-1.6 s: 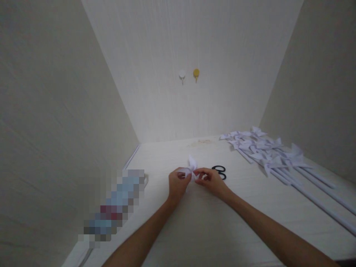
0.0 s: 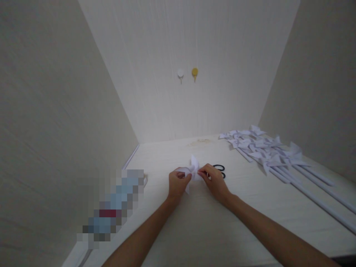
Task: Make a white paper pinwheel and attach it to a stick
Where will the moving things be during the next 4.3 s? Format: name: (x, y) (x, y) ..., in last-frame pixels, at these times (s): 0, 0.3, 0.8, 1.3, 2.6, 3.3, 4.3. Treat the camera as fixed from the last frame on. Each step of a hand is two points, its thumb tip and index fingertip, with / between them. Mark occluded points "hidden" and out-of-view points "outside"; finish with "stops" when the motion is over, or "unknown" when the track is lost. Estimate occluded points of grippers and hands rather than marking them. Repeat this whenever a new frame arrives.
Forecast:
left hand: (192, 174)/(189, 179) (190, 174)/(189, 175) (190, 173)/(188, 172) (190, 173)/(189, 172) stops

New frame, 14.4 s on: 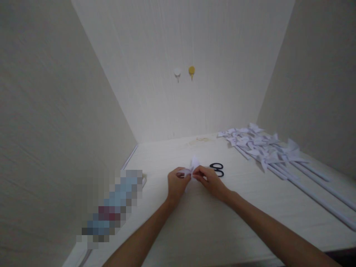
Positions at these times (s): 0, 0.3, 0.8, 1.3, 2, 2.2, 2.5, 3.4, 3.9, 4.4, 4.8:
right hand: (194, 176)/(194, 178) (194, 176)/(192, 177) (193, 178)/(193, 179) (195, 175)/(195, 176) (196, 174)/(195, 176) (196, 176)/(193, 176) (196, 174)/(196, 177) (199, 170)/(201, 176) stops

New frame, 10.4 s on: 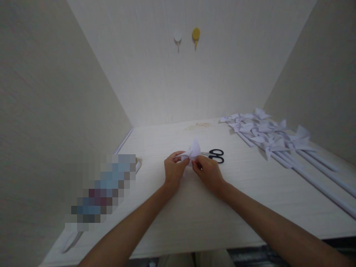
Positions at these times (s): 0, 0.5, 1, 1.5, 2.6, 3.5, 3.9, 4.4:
left hand: (189, 160)/(186, 153) (189, 160)/(186, 153) (190, 161)/(187, 154) (189, 161)/(186, 154) (190, 163)/(196, 158) stops
right hand: (194, 162)/(196, 169) (194, 161)/(197, 167) (195, 159)/(198, 166) (194, 160)/(197, 166) (201, 158)/(196, 162) stops

